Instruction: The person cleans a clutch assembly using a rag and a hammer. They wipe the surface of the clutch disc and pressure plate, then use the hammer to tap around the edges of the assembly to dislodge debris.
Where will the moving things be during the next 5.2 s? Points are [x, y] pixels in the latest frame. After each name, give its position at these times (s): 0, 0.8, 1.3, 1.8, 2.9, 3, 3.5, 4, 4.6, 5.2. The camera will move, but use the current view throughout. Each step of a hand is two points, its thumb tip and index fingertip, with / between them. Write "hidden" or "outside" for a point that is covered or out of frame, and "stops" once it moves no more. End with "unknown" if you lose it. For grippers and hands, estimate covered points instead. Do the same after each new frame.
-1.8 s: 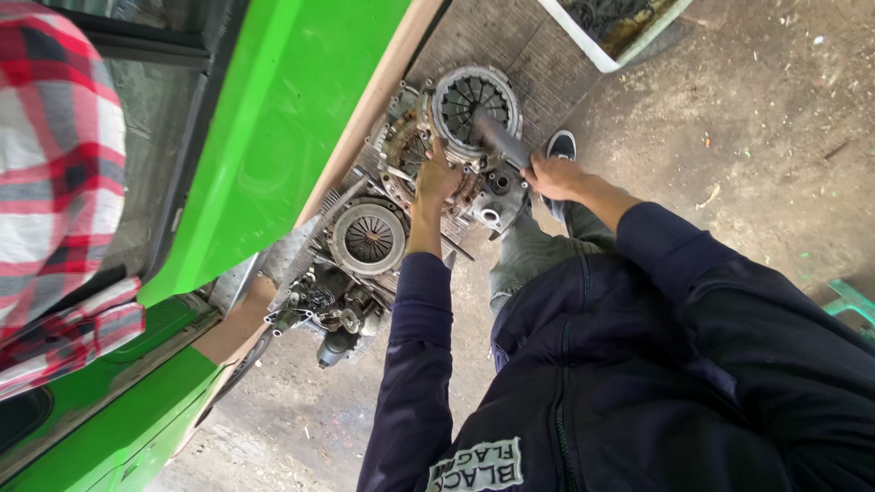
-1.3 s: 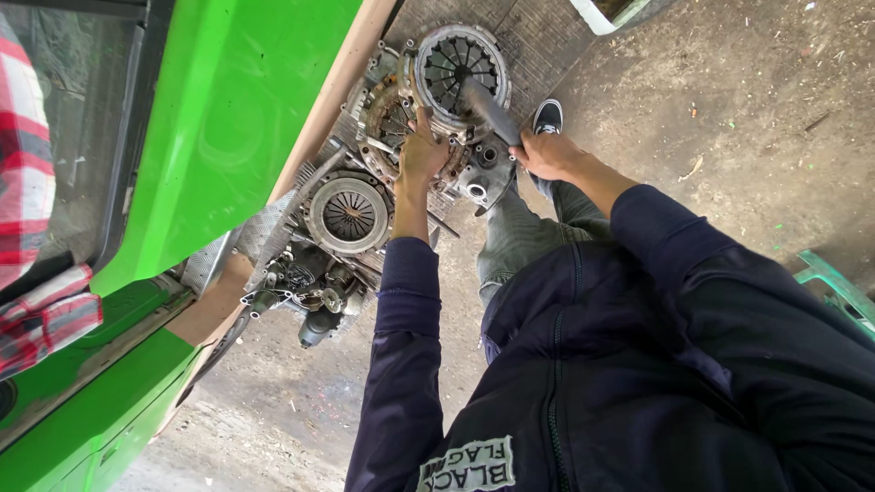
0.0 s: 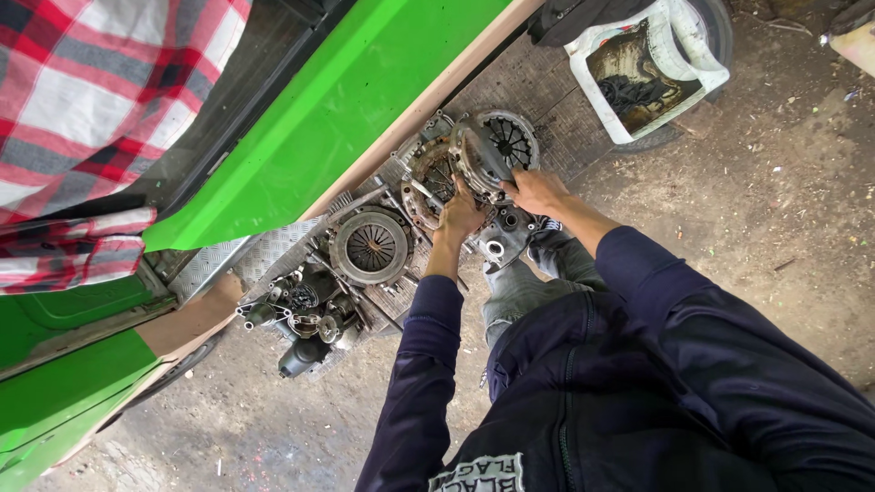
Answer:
grey flat-handled wire brush: [491, 154] [496, 146] [517, 148] [517, 139] [501, 167] [518, 165] [531, 188] [540, 184] [553, 176] [557, 186]
left hand: [485, 211]/[451, 180] [482, 210]/[453, 173] [471, 208]/[460, 179] [479, 201]/[468, 190] [473, 196]/[462, 190] [475, 195]/[461, 183] [478, 198]/[466, 189] [480, 202]/[460, 162] [486, 203]/[464, 169] [486, 197]/[462, 162]
right hand: [499, 183]/[516, 183] [504, 175]/[519, 181] [516, 176]/[530, 188] [513, 162]/[528, 173] [519, 192]/[530, 194] [528, 194]/[538, 192] [540, 217]/[553, 224] [540, 219]/[544, 235] [545, 197]/[551, 214] [549, 204]/[544, 224]

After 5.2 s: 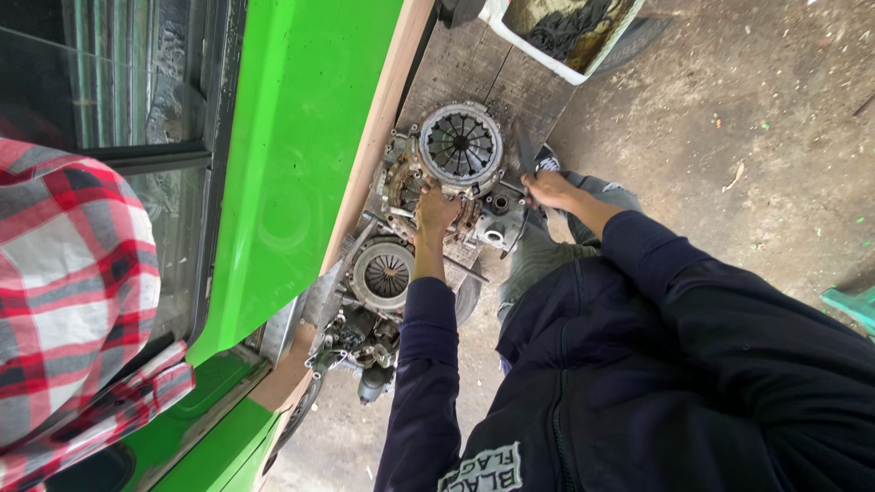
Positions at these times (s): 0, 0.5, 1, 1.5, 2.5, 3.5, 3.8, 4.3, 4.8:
grey flat-handled wire brush: [525, 153] [525, 144] [527, 126] [516, 139] [516, 142] [514, 130] [510, 132] [516, 124] [489, 154]
left hand: [456, 197]/[421, 173] [457, 199]/[440, 190] [457, 202]/[434, 182] [457, 201]/[441, 195] [457, 201]/[440, 197] [457, 200]/[423, 174] [455, 200]/[423, 167] [457, 200]/[418, 170] [454, 198]/[413, 173]
right hand: [523, 175]/[527, 196] [522, 163]/[525, 183] [526, 142]/[522, 160] [511, 162]/[521, 183] [514, 165]/[528, 187] [509, 160]/[523, 168] [508, 169]/[522, 183] [524, 151]/[537, 156] [518, 179]/[529, 174]

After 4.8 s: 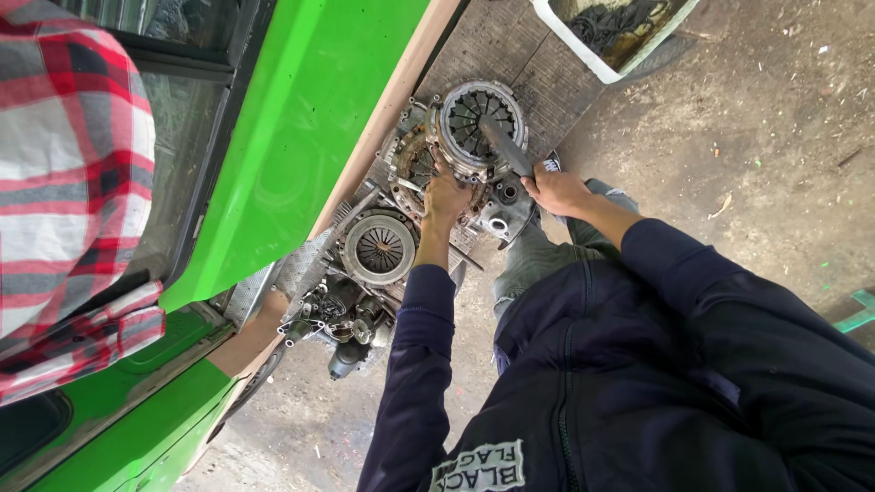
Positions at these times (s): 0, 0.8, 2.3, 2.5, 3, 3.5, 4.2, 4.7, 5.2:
grey flat-handled wire brush: [506, 148] [523, 141] [511, 117] stops
left hand: [468, 184]/[429, 151] [469, 186]/[426, 158] [506, 88]/[492, 78] [503, 79]/[490, 69] [500, 55]/[490, 50] [488, 88]/[474, 81] outside [488, 59]/[479, 61] [422, 51]/[415, 47]
right hand: [532, 177]/[543, 174] [528, 187]/[531, 176] [524, 23]/[527, 21] outside outside outside outside outside outside

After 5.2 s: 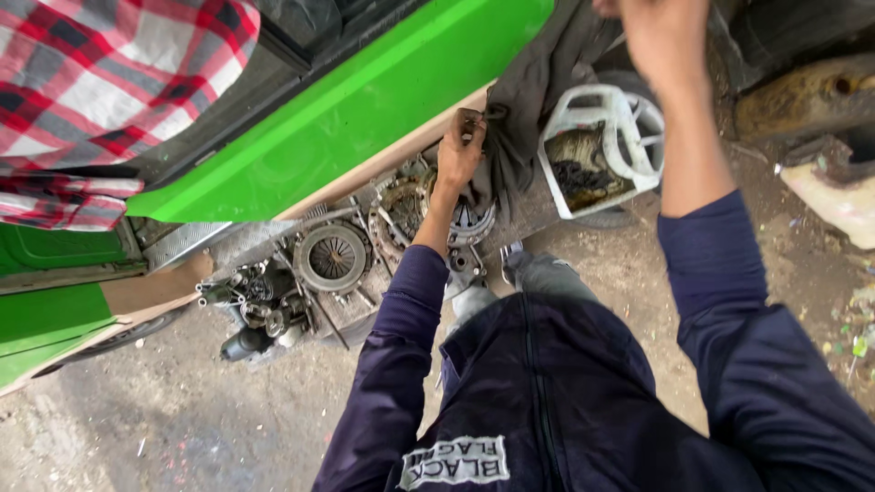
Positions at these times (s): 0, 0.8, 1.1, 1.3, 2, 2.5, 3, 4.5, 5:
dark cloth rag: [533, 89] [521, 124] [525, 125] [522, 124] [530, 149] [507, 160] [530, 144] [505, 134] [507, 135]
left hand: [480, 125]/[475, 120] [497, 59]/[492, 56] [473, 75]/[464, 72] [448, 105]/[440, 103] [528, 132]/[511, 125] [489, 205]/[473, 200] [467, 250]/[438, 234] [454, 225]/[427, 182] [453, 223]/[424, 180]
right hand: outside [557, 138]/[570, 111] [580, 109]/[581, 100] [610, 81]/[609, 71] [540, 148]/[540, 100] [511, 184]/[508, 163] [487, 210]/[482, 197] [458, 172]/[446, 158] [461, 178]/[442, 166]

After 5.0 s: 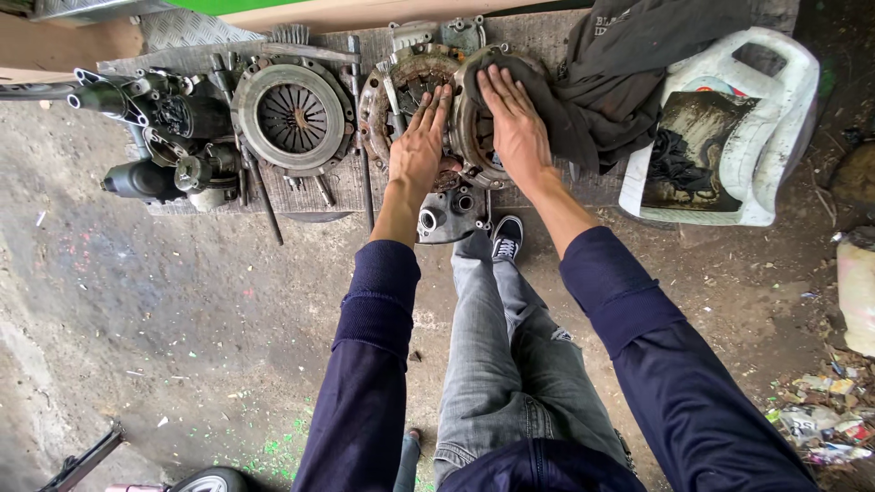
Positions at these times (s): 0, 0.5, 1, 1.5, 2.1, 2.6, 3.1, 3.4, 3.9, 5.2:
dark cloth rag: [610, 85] [606, 85] [598, 98] [604, 97] [610, 93] [602, 111] [611, 117] [617, 117] [609, 111] [617, 116]
right hand: [500, 114]/[483, 80] [503, 123]/[482, 90] [503, 169]/[470, 149] [522, 137]/[485, 114] [548, 106]/[533, 53] [512, 141]/[491, 104] [538, 183]/[529, 163] [532, 121]/[531, 87] [535, 153]/[533, 123] [553, 119]/[548, 85]

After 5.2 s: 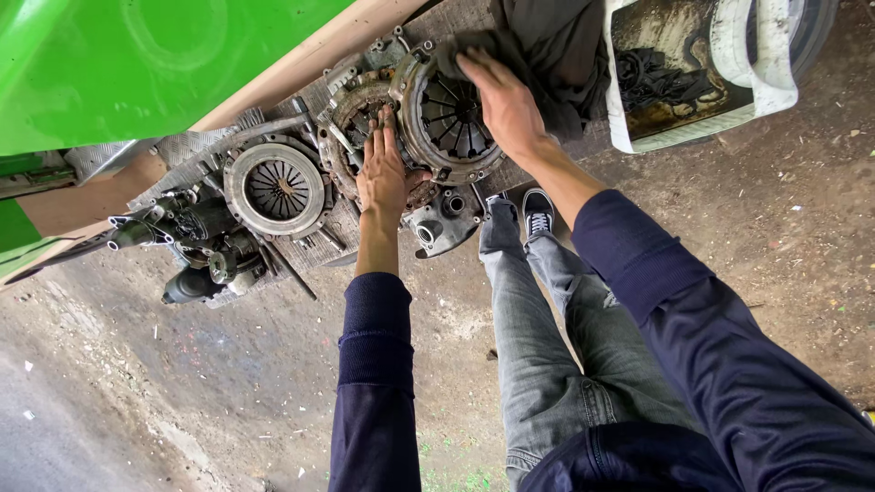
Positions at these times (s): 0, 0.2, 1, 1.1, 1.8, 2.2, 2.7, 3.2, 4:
dark cloth rag: [550, 57] [551, 64] [535, 98] [536, 95] [546, 96] [559, 73] [553, 60] [561, 71] [567, 74]
right hand: [490, 92]/[469, 64] [509, 121]/[490, 87] [439, 166]/[415, 131] [467, 175]/[426, 144] [474, 180]/[459, 161] [523, 129]/[522, 116] [484, 79]/[471, 56] [515, 152]/[507, 125] [523, 129]/[517, 98]

